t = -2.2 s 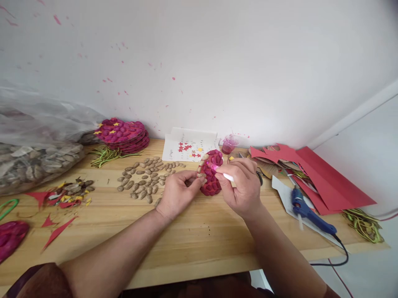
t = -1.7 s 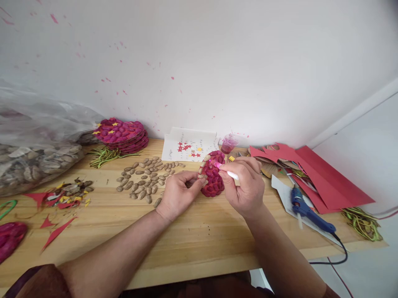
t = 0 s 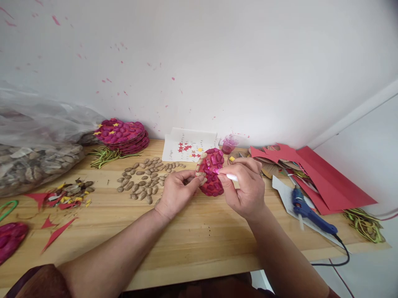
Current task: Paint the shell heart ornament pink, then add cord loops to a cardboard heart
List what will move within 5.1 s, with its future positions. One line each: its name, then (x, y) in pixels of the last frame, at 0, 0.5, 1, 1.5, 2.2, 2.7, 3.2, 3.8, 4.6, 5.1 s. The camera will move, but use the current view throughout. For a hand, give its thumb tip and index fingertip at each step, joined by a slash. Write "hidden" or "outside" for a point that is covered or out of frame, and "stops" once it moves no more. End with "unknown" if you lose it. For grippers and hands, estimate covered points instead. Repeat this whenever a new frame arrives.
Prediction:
white-handled paintbrush: (225, 175) (228, 170) (231, 168) (231, 167) (232, 166) (235, 165) (233, 168) (237, 164) (251, 140) (235, 138)
right hand: (223, 173)/(221, 175) (229, 169)/(227, 170) (231, 168)/(228, 168) (231, 167)/(229, 167) (232, 166)/(230, 166) (236, 166)/(233, 165) (232, 169)/(231, 168) (239, 165)/(237, 165) (253, 136)/(251, 140) (232, 137)/(234, 142)

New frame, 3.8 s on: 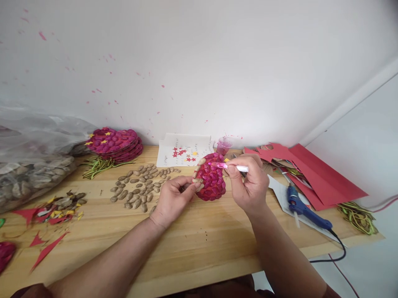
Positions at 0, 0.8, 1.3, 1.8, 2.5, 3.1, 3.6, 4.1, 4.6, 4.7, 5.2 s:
white-handled paintbrush: (229, 166) (242, 142) (229, 140) (228, 139) (235, 138) (233, 161) (233, 161) (234, 161) (232, 163) (232, 162) (230, 165)
right hand: (231, 167)/(228, 167) (244, 137)/(243, 141) (226, 139)/(228, 143) (225, 138)/(227, 142) (235, 134)/(234, 138) (236, 156)/(234, 161) (233, 159)/(232, 161) (234, 158)/(232, 159) (232, 161)/(230, 161) (232, 160)/(230, 162) (229, 164)/(228, 165)

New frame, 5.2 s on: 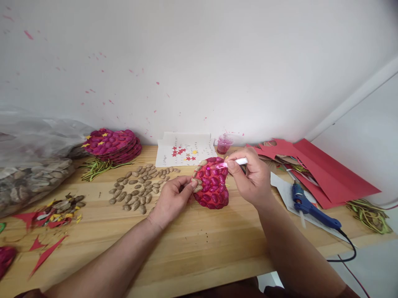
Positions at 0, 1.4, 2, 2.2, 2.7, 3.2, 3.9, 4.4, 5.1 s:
pink shell heart ornament: (211, 184) (211, 182) (211, 181) (211, 182) (212, 182) (209, 172) (211, 175) (210, 176) (207, 176)
white-handled paintbrush: (229, 164) (233, 163) (229, 165) (231, 164) (227, 163) (235, 154) (233, 160) (232, 161) (236, 135)
left hand: (198, 181)/(196, 192) (199, 180)/(194, 191) (198, 179)/(195, 190) (200, 179)/(196, 191) (201, 180)/(198, 187) (200, 180)/(195, 183) (200, 181)/(195, 183) (201, 180)/(196, 186) (201, 179)/(194, 188)
right hand: (229, 163)/(228, 164) (231, 161)/(230, 164) (228, 163)/(227, 167) (229, 163)/(227, 165) (227, 161)/(225, 162) (245, 146)/(245, 153) (241, 149)/(238, 154) (238, 151)/(235, 156) (235, 129)/(237, 134)

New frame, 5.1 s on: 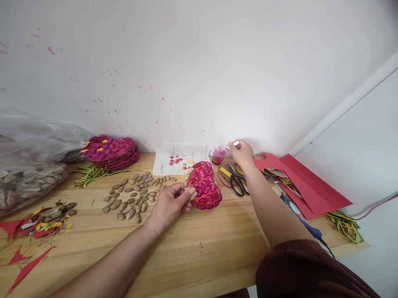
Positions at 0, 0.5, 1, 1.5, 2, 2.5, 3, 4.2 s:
pink shell heart ornament: (203, 185) (203, 186) (203, 185) (201, 183) (202, 182) (202, 179) (203, 177) (207, 175)
white-handled paintbrush: (229, 148) (224, 148) (225, 149) (232, 163) (231, 173) (231, 173) (232, 175) (242, 172)
left hand: (198, 188)/(191, 197) (198, 188)/(190, 198) (197, 189)/(189, 199) (195, 190)/(189, 202) (194, 191)/(194, 197) (194, 191)/(197, 191) (191, 190)/(194, 185) (194, 186)/(192, 194)
right hand: (229, 143)/(231, 147) (221, 145)/(223, 149) (222, 148)/(224, 151) (238, 156)/(235, 160) (236, 173)/(233, 172) (236, 174)/(234, 173) (235, 176)/(234, 175) (246, 173)/(243, 172)

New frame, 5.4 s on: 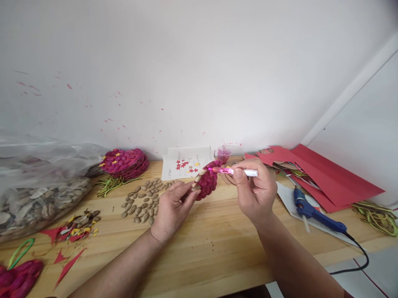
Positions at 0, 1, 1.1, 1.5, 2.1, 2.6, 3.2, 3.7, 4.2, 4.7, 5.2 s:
pink shell heart ornament: (207, 180) (209, 185) (209, 186) (211, 189) (209, 186) (208, 185) (205, 184) (204, 184) (205, 183) (205, 182) (203, 180)
white-handled paintbrush: (233, 171) (226, 174) (227, 174) (226, 174) (227, 173) (226, 172) (222, 176) (227, 171) (223, 175) (224, 179) (220, 182)
right hand: (237, 171)/(234, 171) (228, 176)/(225, 174) (227, 176)/(225, 174) (228, 174)/(226, 172) (228, 174)/(225, 172) (227, 175)/(225, 172) (225, 178)/(223, 176) (229, 175)/(227, 173) (227, 176)/(225, 175) (225, 180)/(221, 178) (221, 183)/(217, 182)

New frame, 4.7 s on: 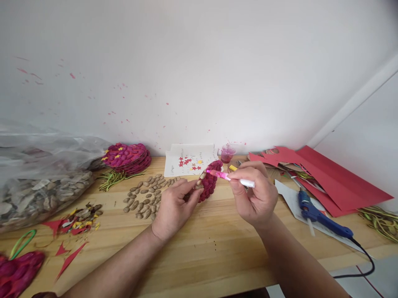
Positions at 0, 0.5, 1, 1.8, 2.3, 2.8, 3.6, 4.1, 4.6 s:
pink shell heart ornament: (209, 180) (208, 178) (208, 178) (209, 175) stops
white-handled paintbrush: (231, 178) (227, 182) (230, 179) (231, 184) (231, 183) (236, 180) stops
left hand: (199, 189)/(200, 194) (199, 189)/(201, 193) (200, 189)/(201, 192) (198, 190)/(201, 186) (198, 189)/(201, 184) (197, 189)/(200, 181) stops
right hand: (232, 179)/(229, 177) (228, 183)/(224, 182) (230, 182)/(227, 181) (231, 183)/(230, 183) (231, 183)/(228, 183) (238, 180)/(235, 180) stops

